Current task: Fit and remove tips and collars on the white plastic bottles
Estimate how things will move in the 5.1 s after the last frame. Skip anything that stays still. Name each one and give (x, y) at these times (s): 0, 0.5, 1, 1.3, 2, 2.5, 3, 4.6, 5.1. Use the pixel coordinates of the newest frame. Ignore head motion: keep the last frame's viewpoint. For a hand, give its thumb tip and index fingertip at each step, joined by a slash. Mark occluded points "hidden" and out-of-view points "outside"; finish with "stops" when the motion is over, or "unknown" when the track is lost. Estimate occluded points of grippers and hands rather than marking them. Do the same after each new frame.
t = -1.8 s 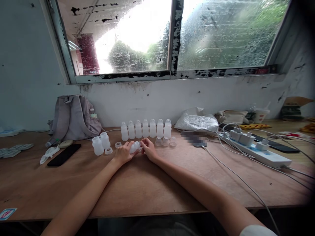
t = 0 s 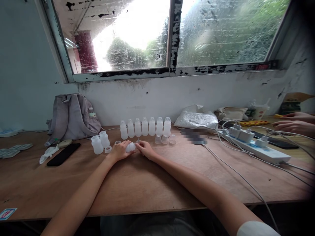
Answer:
clear dome cap: (157, 140) (157, 140) (157, 140) (157, 140) (157, 140) (157, 140) (145, 131) (132, 133) (126, 133)
left hand: (134, 151)/(131, 144) (134, 153)/(132, 145) (135, 152)/(132, 146) (135, 153)/(132, 146) (137, 151)/(134, 144) (138, 153)/(137, 143) (135, 144)/(132, 139) (136, 146)/(132, 139) (130, 146)/(125, 136)
right hand: (136, 143)/(138, 149) (136, 145)/(140, 150) (134, 147)/(136, 145) (133, 150)/(135, 147) (134, 145)/(138, 146) (150, 132)/(153, 131) (146, 127)/(146, 129) (135, 133)/(132, 131) (143, 139)/(142, 135)

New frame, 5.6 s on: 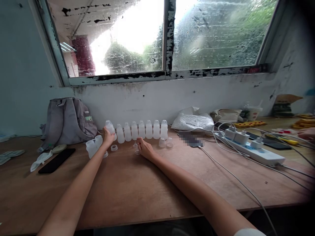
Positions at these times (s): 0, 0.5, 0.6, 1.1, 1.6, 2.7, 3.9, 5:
white plastic baby bottle: (99, 142) (99, 142) (99, 142) (99, 142) (99, 142) (99, 142) (99, 142) (129, 152)
white screw collar: (114, 148) (114, 148) (115, 148) (121, 150) (127, 151) (132, 151) (135, 148) (141, 144)
clear silicone nipple tip: (137, 151) (137, 151) (137, 151) (135, 151) (133, 153) (133, 153) (135, 149) (139, 145)
left hand: (114, 133)/(107, 126) (115, 139)/(107, 134) (116, 142)/(108, 136) (121, 152)/(120, 147) (128, 154)/(128, 152) (131, 151)/(133, 152) (132, 156)/(135, 149) (124, 147)/(126, 145)
right hand: (139, 144)/(137, 140) (139, 144)/(137, 142) (138, 144)/(137, 144) (135, 152)/(135, 149) (139, 154)/(131, 149) (139, 152)/(132, 148) (137, 150)/(136, 146) (140, 145)/(140, 141)

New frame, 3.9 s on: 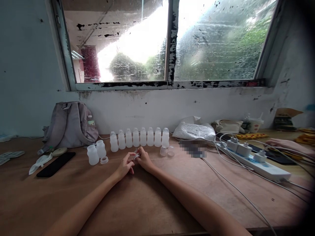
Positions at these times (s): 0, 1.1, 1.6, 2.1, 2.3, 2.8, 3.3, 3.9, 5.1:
white plastic baby bottle: (101, 149) (131, 158) (135, 160) (133, 157) (132, 156) (132, 157) (128, 155) (126, 153) (125, 154)
white screw collar: (136, 155) (142, 151) (142, 153) (143, 151) (141, 151) (138, 152) (136, 152) (134, 151) (133, 153)
clear silicone nipple tip: (136, 156) (141, 152) (142, 154) (143, 152) (143, 151) hidden hidden (137, 151) (136, 153)
left hand: (134, 163)/(136, 156) (126, 154)/(127, 152) (138, 165)/(132, 147) (136, 163)/(134, 153) (131, 162)/(132, 152) (130, 163)/(131, 152) (125, 160)/(128, 149) (125, 158)/(126, 149) (123, 158)/(125, 150)
right hand: (138, 157)/(137, 153) (142, 152)/(141, 148) (142, 148)/(143, 148) (144, 146)/(143, 147) (142, 147)/(141, 147) (140, 149)/(140, 147) (139, 149)/(140, 151) (137, 150)/(138, 152) (136, 151)/(137, 152)

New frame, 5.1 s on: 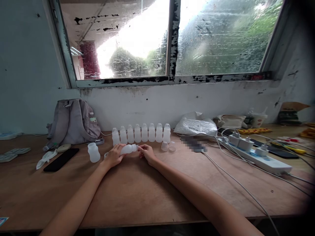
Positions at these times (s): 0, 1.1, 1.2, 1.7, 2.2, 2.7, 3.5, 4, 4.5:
white plastic baby bottle: (127, 149) (129, 153) (130, 153) (127, 152) (130, 151) (131, 153) (135, 153) (132, 151) (134, 153)
white screw collar: (134, 148) (137, 150) (137, 151) (135, 150) (138, 151) (139, 151) (141, 150) (138, 146) (140, 147)
clear dome cap: (164, 146) (164, 146) (164, 146) (164, 146) (164, 146) (164, 146) (163, 146) (163, 146) (147, 138)
clear silicone nipple tip: (137, 148) hidden hidden hidden hidden hidden (144, 148) (140, 144) (143, 144)
left hand: (125, 154)/(127, 146) (129, 156)/(130, 148) (128, 156)/(131, 148) (128, 156)/(129, 147) (129, 155)/(134, 152) (132, 157)/(131, 147) (134, 158)/(133, 150) (132, 152)/(132, 151) (133, 153)/(135, 151)
right hand: (138, 147)/(139, 148) (138, 147)/(140, 150) (139, 146)/(139, 151) (136, 151)/(136, 146) (139, 144)/(138, 151) (138, 146)/(138, 150) (143, 140)/(147, 143) (160, 145)/(162, 143) (150, 137)/(148, 135)

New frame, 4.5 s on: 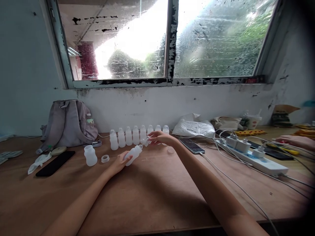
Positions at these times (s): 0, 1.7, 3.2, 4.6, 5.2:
white plastic baby bottle: (132, 155) hidden (107, 139) (105, 142) (105, 142)
white screw collar: (105, 159) (105, 159) hidden (134, 163) (139, 162)
clear dome cap: (146, 141) hidden (106, 135) stops
clear silicone nipple tip: hidden (137, 150) (137, 150) (138, 164) (138, 165)
right hand: (149, 139)/(147, 137) (145, 144)/(144, 143) (147, 151)/(143, 149) (144, 163)/(140, 164) (142, 162)/(142, 162)

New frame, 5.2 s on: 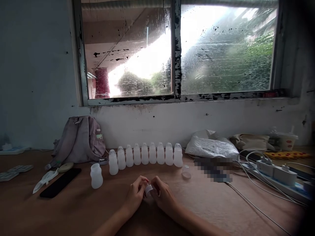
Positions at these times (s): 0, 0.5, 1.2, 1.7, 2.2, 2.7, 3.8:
white plastic baby bottle: (96, 176) (96, 176) (96, 176) (98, 175) (131, 186) (138, 191) (139, 194)
white screw collar: (149, 190) (154, 186) (157, 181) (157, 178) (152, 180) (149, 190) (150, 194)
clear silicone nipple tip: (148, 192) (154, 188) (157, 184) (157, 181) (154, 180) (152, 190) hidden
left hand: (147, 181)/(149, 185) (150, 195)/(152, 187) (126, 170)/(130, 166) (103, 162)/(100, 160) (144, 192)/(140, 182) (151, 194)/(147, 180) (152, 200)/(147, 184)
right hand: (153, 189)/(153, 188) (157, 187)/(156, 185) (159, 185)/(154, 181) (156, 183)/(154, 172) (154, 180)/(154, 176) (150, 198)/(148, 186) (150, 188)/(153, 198)

